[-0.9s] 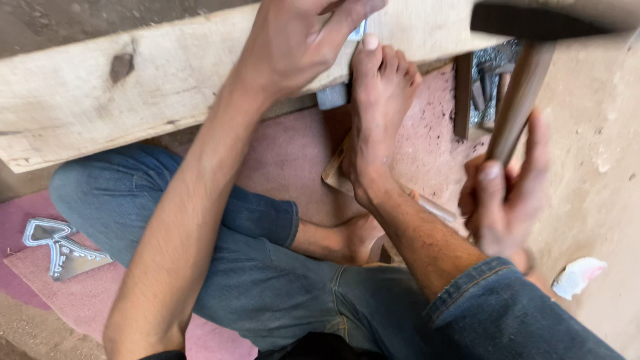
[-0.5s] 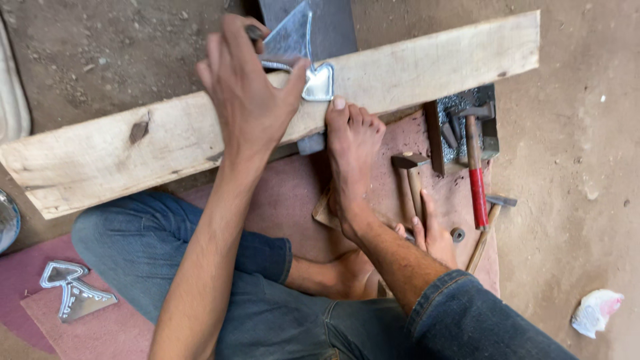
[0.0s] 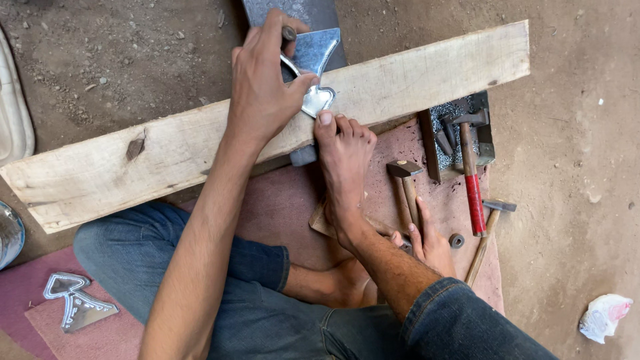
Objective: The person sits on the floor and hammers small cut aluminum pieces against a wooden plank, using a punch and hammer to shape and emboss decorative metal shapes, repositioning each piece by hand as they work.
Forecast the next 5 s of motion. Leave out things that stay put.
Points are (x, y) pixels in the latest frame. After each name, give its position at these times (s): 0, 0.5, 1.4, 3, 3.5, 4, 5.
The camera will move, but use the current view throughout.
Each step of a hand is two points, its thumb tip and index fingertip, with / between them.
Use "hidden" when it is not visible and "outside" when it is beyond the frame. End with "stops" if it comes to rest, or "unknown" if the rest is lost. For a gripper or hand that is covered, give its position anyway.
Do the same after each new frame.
wooden-handled hammer with heavy dark head: (409, 192) (408, 193) (406, 194) (461, 124) (411, 124) (392, 129) (439, 127)
steel punch: (288, 37) (292, 93) (242, 44) (333, 82) (333, 81) (331, 82) (327, 82)
aluminum cutout with spade-shaped tip: (313, 68) (315, 67) (323, 99) stops
left hand: (325, 63)/(305, 8) (317, 106)/(298, 88) (271, 61)/(267, 48) (315, 90)/(323, 80) (309, 96)/(319, 84) (310, 95)/(317, 89) (304, 90)/(312, 86)
right hand: (326, 114)/(327, 134) (324, 120)/(329, 125) (322, 123)/(326, 121) (430, 196)/(464, 145) (415, 195)/(431, 138) (401, 196)/(418, 138) (426, 206)/(452, 151)

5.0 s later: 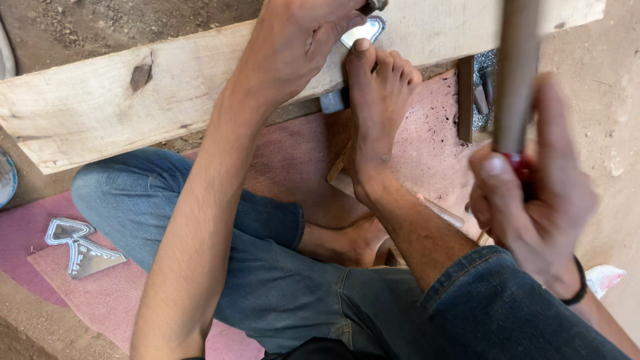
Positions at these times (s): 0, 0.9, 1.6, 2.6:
wooden-handled hammer with heavy dark head: (518, 65) (497, 69) (436, 54) (427, 155)
steel punch: (373, 5) hidden hidden (301, 30)
aluminum cutout with spade-shaped tip: (364, 29) (364, 29) (364, 29) (369, 8)
right hand: (481, 161)/(531, 95) (484, 146)/(523, 86) (447, 144)/(469, 90) (427, 185)/(443, 155)

